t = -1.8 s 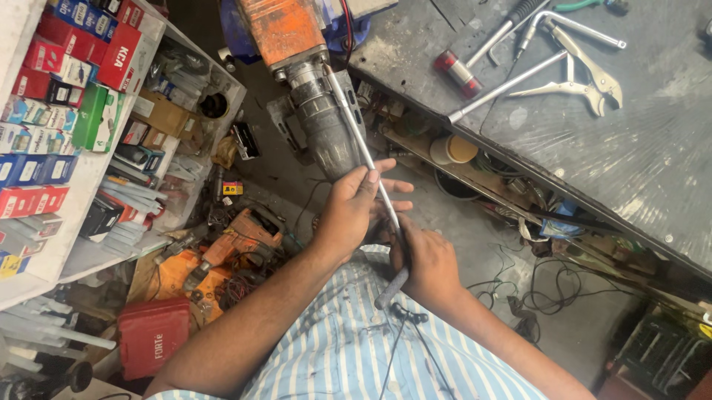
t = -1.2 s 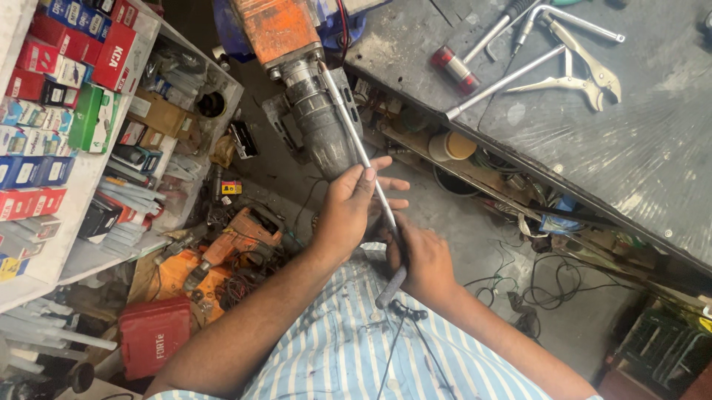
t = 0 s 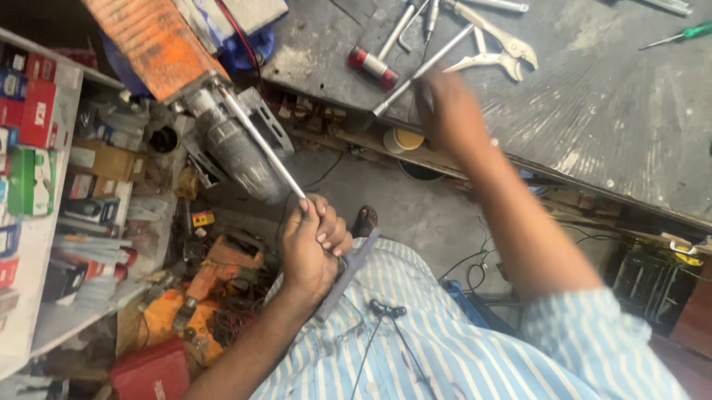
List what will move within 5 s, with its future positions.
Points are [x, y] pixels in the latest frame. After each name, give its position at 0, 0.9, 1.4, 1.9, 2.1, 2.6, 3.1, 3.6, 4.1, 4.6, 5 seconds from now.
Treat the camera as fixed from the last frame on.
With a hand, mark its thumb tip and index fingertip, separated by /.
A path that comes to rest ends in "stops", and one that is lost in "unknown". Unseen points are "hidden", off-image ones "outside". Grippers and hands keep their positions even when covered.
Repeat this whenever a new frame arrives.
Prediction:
T-handle wrench with grey grip: [300, 198] [278, 177] [297, 179] [288, 164] [284, 160] [287, 159] [292, 161] [289, 166] [291, 177] [281, 173] [276, 166]
red-faced mallet with steel shaft and black grip: [397, 31] [433, 4] [438, 296] [384, 306] [355, 291] [356, 270] [378, 302] [411, 255] [473, 49] [451, 53] [451, 53]
left hand: [302, 198]/[321, 214] [282, 180]/[300, 194] [329, 178]/[309, 206] [320, 165]/[298, 197] [317, 161]/[296, 193] [318, 159]/[298, 188] [323, 161]/[304, 191] [323, 168]/[301, 200] [315, 172]/[304, 202] [277, 194]/[300, 172] [338, 238]/[309, 207]
right hand: [414, 89]/[415, 78] outside [413, 286]/[407, 295] [372, 289]/[355, 292] [334, 280]/[324, 278] [332, 257]/[325, 259] [365, 288]/[358, 283] [403, 230]/[395, 236] [459, 92]/[484, 66] [331, 261]/[332, 247] [335, 256]/[327, 245]

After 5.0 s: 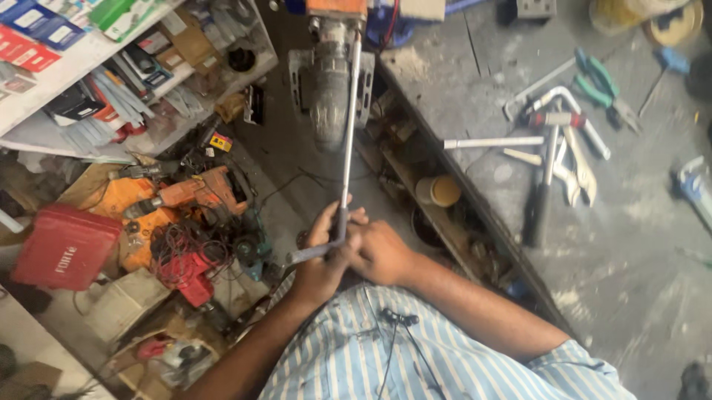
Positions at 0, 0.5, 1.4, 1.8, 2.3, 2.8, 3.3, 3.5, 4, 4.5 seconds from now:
T-handle wrench with grey grip: [348, 150] [349, 161] [359, 170] [351, 173] [351, 165] [358, 166] [357, 166] [355, 170] [359, 178] [356, 184]
left hand: [358, 242]/[350, 201] [344, 236]/[347, 205] [352, 241]/[351, 205] [340, 239]/[350, 221] [335, 238]/[355, 246] [346, 256]/[363, 246] [360, 247]/[376, 236] [406, 219]/[418, 213] [516, 174]/[514, 173] [555, 166]/[553, 164]
right hand: [338, 256]/[337, 242] [341, 262]/[331, 255] [359, 272]/[356, 266] [348, 215]/[332, 215] [341, 201]/[346, 220] [320, 320]/[322, 280] [318, 313]/[328, 281] [309, 318]/[331, 283] [310, 323]/[330, 292] [304, 330]/[323, 296]

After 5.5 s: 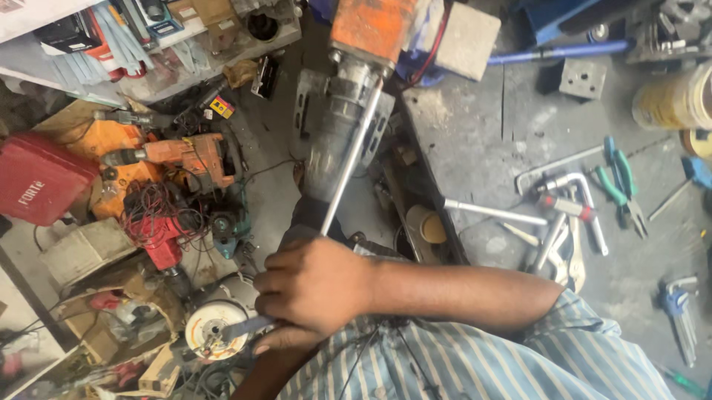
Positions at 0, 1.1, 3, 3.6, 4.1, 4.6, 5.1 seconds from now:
T-handle wrench with grey grip: [338, 194] [530, 163] [559, 215] stops
red-faced mallet with steel shaft and black grip: hidden [544, 232] [613, 330] stops
short dark steel punch: hidden hidden outside hidden hidden [499, 222] [501, 228]
left hand: [346, 299]/[352, 282] [474, 211]/[496, 192] [606, 130]/[611, 121] unknown
right hand: [262, 353]/[285, 308] [485, 254]/[520, 250] outside outside outside outside outside

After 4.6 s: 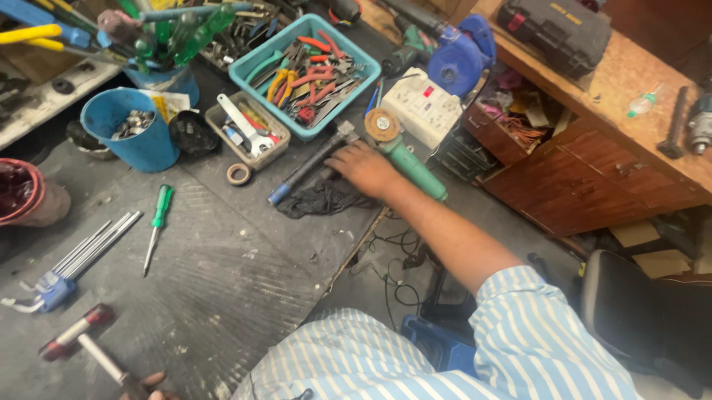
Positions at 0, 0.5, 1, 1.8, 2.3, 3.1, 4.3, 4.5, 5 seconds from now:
red-headed club hammer with dark handle: [334, 169] [339, 107] [339, 136] [333, 130] [405, 112] outside outside outside outside
short dark steel punch: [136, 387] [137, 389] [136, 390] outside outside outside outside outside outside
green angle grinder: [407, 161] [407, 161] [405, 189] [353, 175] [353, 175] hidden hidden hidden hidden
left hand: [155, 378]/[152, 364] [158, 384]/[162, 372] [156, 385]/[157, 370] [169, 385]/[170, 374] outside outside outside outside outside
right hand: [346, 173]/[330, 160] [334, 112]/[336, 87] [394, 200]/[381, 164] [333, 140]/[334, 119] [403, 82]/[392, 93] outside outside outside outside

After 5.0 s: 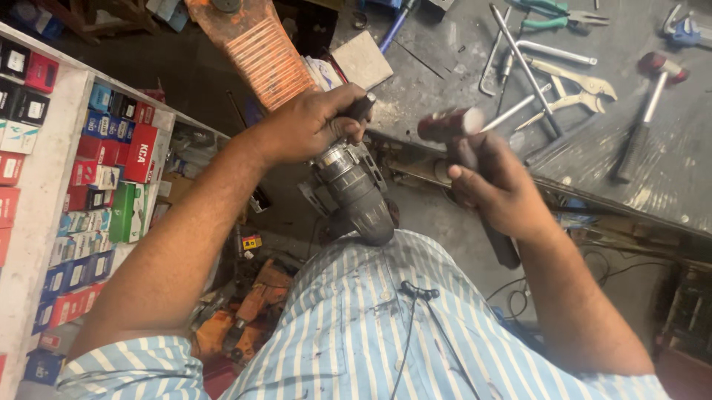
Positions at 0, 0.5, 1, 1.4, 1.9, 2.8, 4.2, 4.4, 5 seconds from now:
red-headed club hammer with dark handle: [469, 164] [438, 98] [452, 91] [454, 101] [513, 76] [453, 111] [418, 109] [471, 67] [457, 83]
right hand: [457, 171]/[455, 140] [434, 116]/[436, 80] [448, 105]/[441, 80] [454, 107]/[443, 95] [518, 81]/[504, 78] [456, 120]/[441, 98] [437, 103]/[433, 87] [458, 81]/[449, 80] [450, 104]/[448, 69]

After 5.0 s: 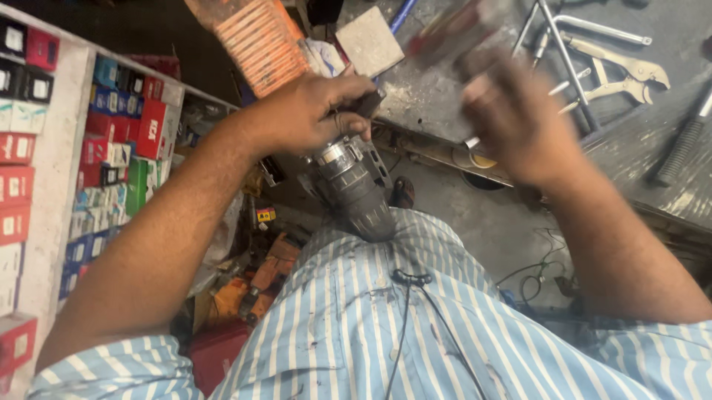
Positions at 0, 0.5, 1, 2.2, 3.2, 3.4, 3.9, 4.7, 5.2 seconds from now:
red-headed club hammer with dark handle: [478, 69] [573, 78] [587, 87] [467, 120] [461, 170] [456, 173] [554, 132] [468, 179] [438, 213]
short dark steel punch: [366, 104] [368, 103] [349, 89] [369, 112] [389, 129] [395, 128] [385, 107] [378, 222] hidden
left hand: [369, 129]/[376, 105] [365, 124]/[373, 102] [356, 110]/[367, 99] [375, 143]/[380, 95] [390, 141]/[397, 113] [389, 138]/[402, 113] [391, 128]/[393, 99] [376, 214]/[385, 202] [371, 196]/[377, 179]
right hand: [468, 94]/[470, 52] [574, 18]/[556, 6] [663, 20]/[624, 20] [475, 121]/[449, 114] [458, 181]/[448, 159] [454, 182]/[448, 157] [547, 142]/[536, 121] [465, 189]/[459, 173] [434, 223]/[425, 196]

